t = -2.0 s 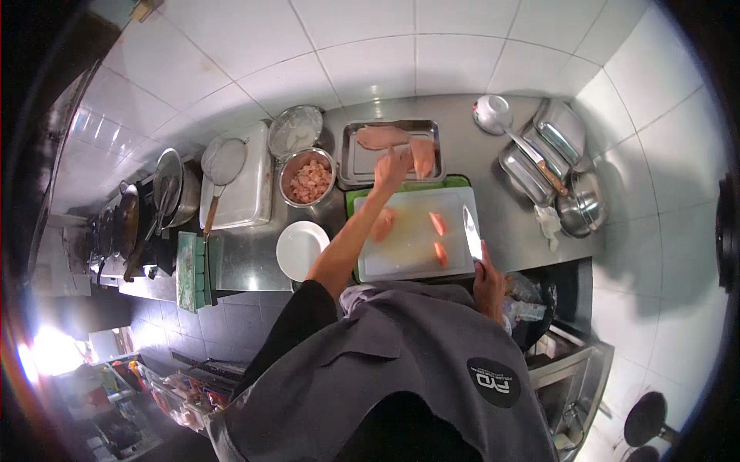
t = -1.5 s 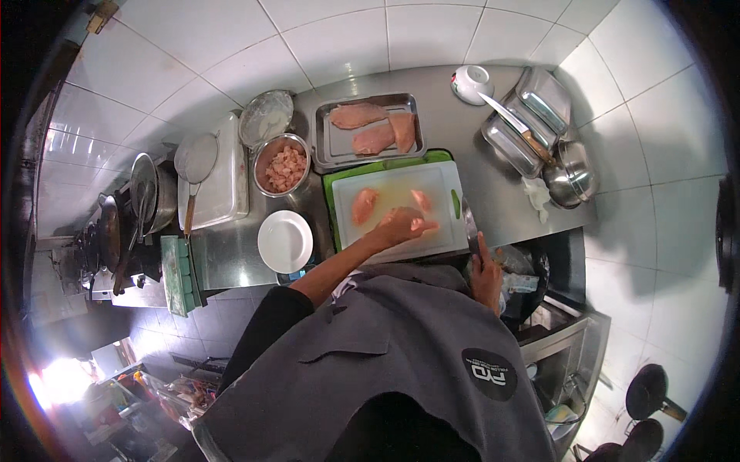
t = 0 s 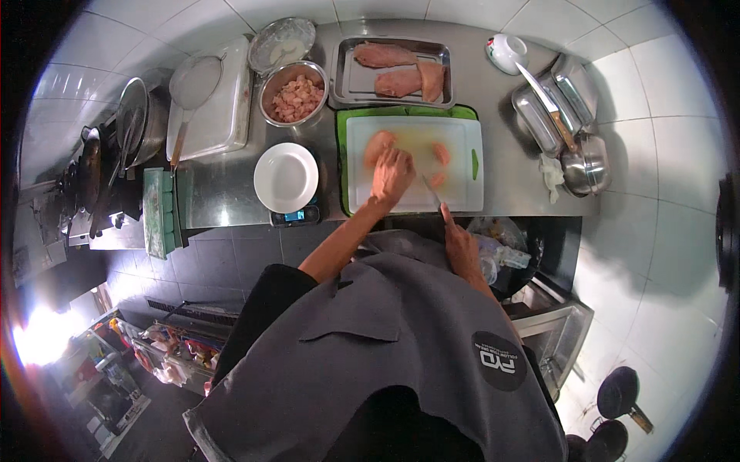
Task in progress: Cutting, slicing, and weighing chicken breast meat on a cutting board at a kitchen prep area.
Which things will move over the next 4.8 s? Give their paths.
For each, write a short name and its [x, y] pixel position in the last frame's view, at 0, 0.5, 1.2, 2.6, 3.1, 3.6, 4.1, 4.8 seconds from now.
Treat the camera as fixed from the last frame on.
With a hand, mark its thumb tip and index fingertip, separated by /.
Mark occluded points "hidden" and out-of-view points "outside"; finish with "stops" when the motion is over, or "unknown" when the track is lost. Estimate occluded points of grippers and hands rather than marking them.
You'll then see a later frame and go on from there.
kitchen knife with dark handle: [437, 199] [453, 197] [440, 199] [439, 192] [433, 176] [441, 184] [434, 173] [444, 182]
left hand: [409, 168]/[408, 163] [399, 169]/[400, 162] [427, 193]/[430, 186] [426, 185]/[428, 179] [425, 177]/[424, 168] [432, 185]/[432, 176] stops
right hand: [449, 233]/[445, 204] [457, 229]/[461, 202] [457, 236]/[453, 205] [447, 224]/[450, 195] [440, 207]/[442, 178] [452, 217]/[455, 188] [445, 207]/[444, 177] [456, 214]/[457, 184]

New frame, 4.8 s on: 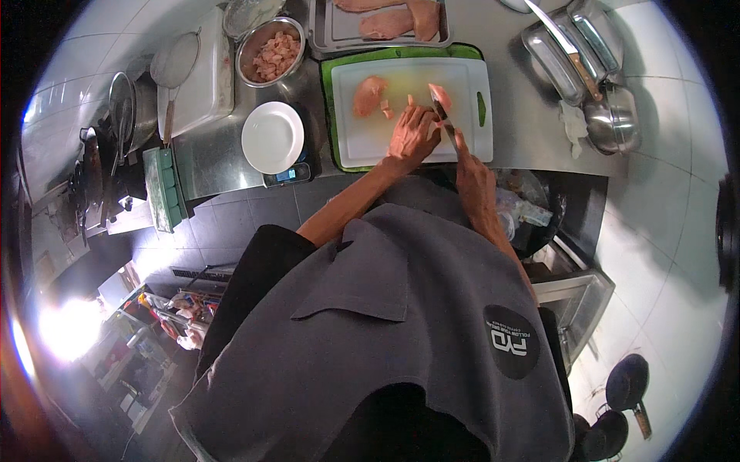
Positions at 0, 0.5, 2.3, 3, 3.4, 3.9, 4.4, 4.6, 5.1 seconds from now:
kitchen knife with dark handle: [447, 127] [440, 118] [455, 138] [451, 142] [447, 143] [441, 130] [452, 124] [468, 131] [455, 125]
left hand: [437, 130]/[436, 119] [440, 128]/[437, 119] [432, 138]/[437, 129] [435, 141]/[437, 133] [436, 141]/[436, 133] [436, 139]/[440, 132] [409, 119]/[415, 100] [408, 121]/[416, 106] [416, 103]/[420, 103]
right hand: [463, 163]/[461, 130] [454, 151]/[450, 120] [465, 172]/[468, 143] [458, 176]/[463, 145] [458, 181]/[461, 150] [454, 172]/[452, 135] [455, 141]/[463, 115] [473, 140]/[466, 117] [454, 136]/[456, 115]

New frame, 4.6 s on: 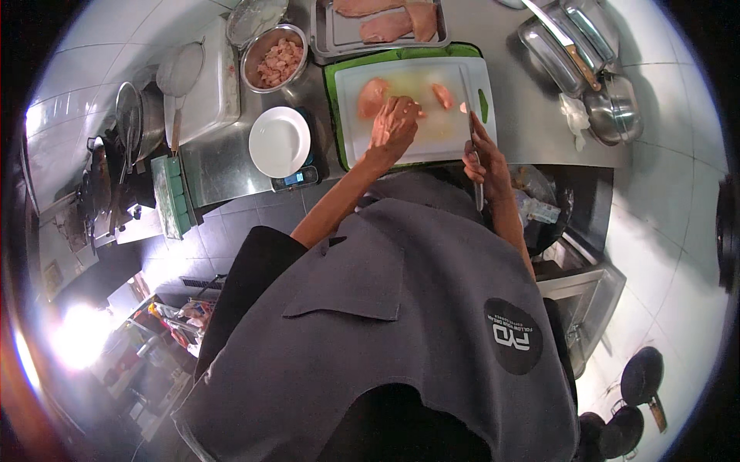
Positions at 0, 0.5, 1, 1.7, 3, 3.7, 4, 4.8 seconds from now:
kitchen knife with dark handle: [472, 129] [459, 124] [471, 135] [479, 123] [494, 127] [456, 122] [438, 119] [436, 121]
thicker raw chicken strip: [443, 96] [443, 96] [443, 96] [443, 96] [445, 103] [429, 128] stops
handful of diced chicken: [415, 113] [422, 114] [414, 117] [396, 124] hidden hidden hidden hidden
left hand: [413, 122]/[420, 107] [419, 103]/[424, 104] [407, 125]/[417, 112] [398, 134]/[403, 127] [447, 107]/[446, 102] [428, 143]/[438, 128] [429, 148]/[438, 128] [424, 148]/[434, 129]
right hand: [478, 137]/[469, 116] [458, 135]/[460, 115] [468, 143]/[477, 121] [477, 134]/[486, 115] [487, 144]/[501, 123] [468, 155]/[471, 124] [460, 155]/[455, 124] [455, 161]/[450, 128]

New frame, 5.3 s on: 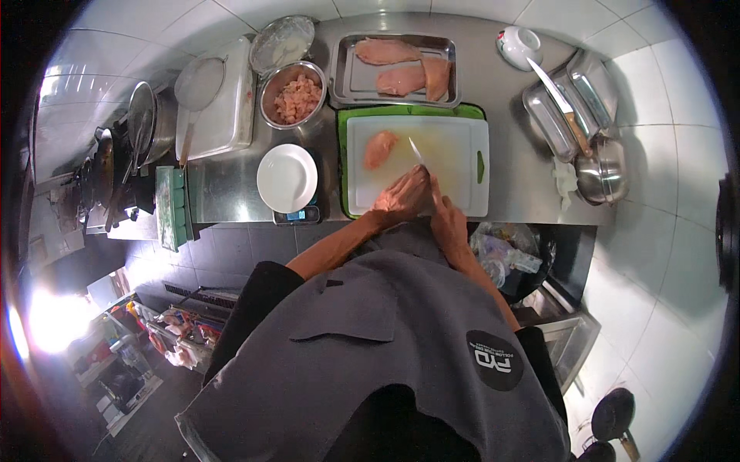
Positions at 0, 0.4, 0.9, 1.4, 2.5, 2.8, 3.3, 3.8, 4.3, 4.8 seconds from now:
kitchen knife with dark handle: [424, 167] [438, 187] [461, 159] [437, 181] [430, 190] [425, 184] [415, 164] [424, 173] [429, 179] [415, 163]
thicker raw chicken strip: [420, 179] [421, 180] [436, 171] stops
left hand: [421, 198]/[429, 179] [416, 196]/[425, 178] [422, 173]/[425, 164] [406, 189]/[396, 181] [401, 181]/[403, 172] [413, 184]/[413, 171] [415, 178]/[412, 169] [412, 181]/[409, 173] [412, 184]/[410, 170] [414, 180]/[416, 170]
right hand: [441, 209]/[436, 177] [452, 219]/[445, 187] [460, 177]/[468, 148] [447, 211]/[452, 183] [446, 224]/[442, 193] [443, 221]/[437, 190] [433, 198]/[429, 169] [441, 208]/[436, 179] [443, 214]/[442, 186] [432, 197]/[427, 167]

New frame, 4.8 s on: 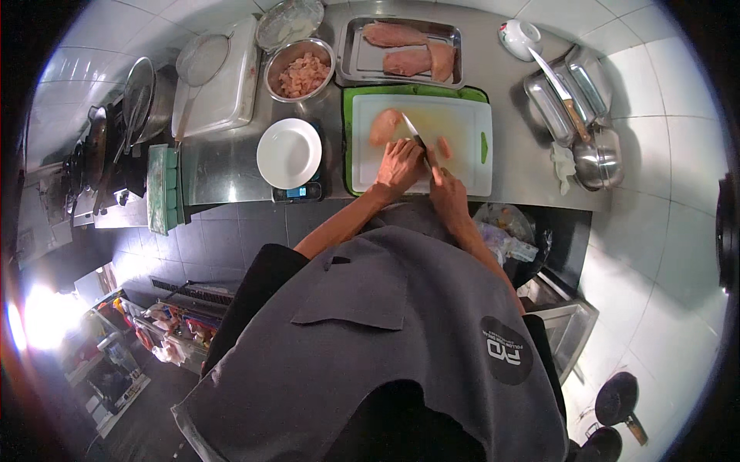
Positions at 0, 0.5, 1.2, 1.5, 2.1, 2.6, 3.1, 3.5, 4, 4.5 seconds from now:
kitchen knife with dark handle: [421, 143] [434, 149] [439, 140] [456, 159] [455, 170] [461, 165] [469, 165] [480, 168] [470, 170] [440, 158]
handful of diced chicken: hidden hidden [414, 147] [417, 148] [391, 165] [379, 139] [311, 61] hidden hidden hidden
left hand: [419, 160]/[421, 150] [421, 158]/[422, 145] [413, 151]/[411, 141] [421, 157]/[426, 147] [390, 174]/[399, 168] [383, 143]/[384, 137] [324, 60]/[328, 55] [436, 146]/[440, 143] [433, 161]/[413, 161] [430, 161]/[429, 153]
right hand: [437, 178]/[433, 147] [448, 182]/[447, 150] [448, 168]/[448, 139] [457, 175]/[464, 149] [455, 187]/[464, 162] [459, 184]/[468, 161] [466, 185]/[476, 160] [477, 190]/[488, 166] [471, 189]/[482, 165] [451, 191]/[453, 162]

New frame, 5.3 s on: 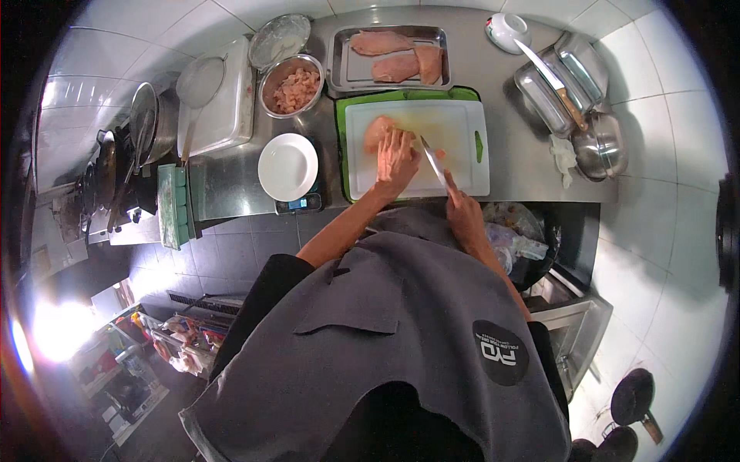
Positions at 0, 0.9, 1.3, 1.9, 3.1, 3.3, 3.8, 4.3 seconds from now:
kitchen knife with dark handle: [437, 167] [437, 152] [444, 165] [451, 163] [452, 156] [456, 158] [457, 164] [458, 169]
left hand: [414, 150]/[414, 142] [435, 163]/[435, 154] [425, 153]/[424, 143] [431, 158]/[431, 149] [411, 158]/[414, 147] [414, 161]/[417, 147] [410, 160]/[411, 154] [408, 172]/[415, 159]
right hand: [451, 198]/[450, 168] [453, 192]/[447, 160] [458, 195]/[456, 163] [466, 194]/[463, 163] [462, 183]/[461, 155] [463, 183]/[467, 156] [463, 190]/[470, 163] [464, 195]/[471, 167]

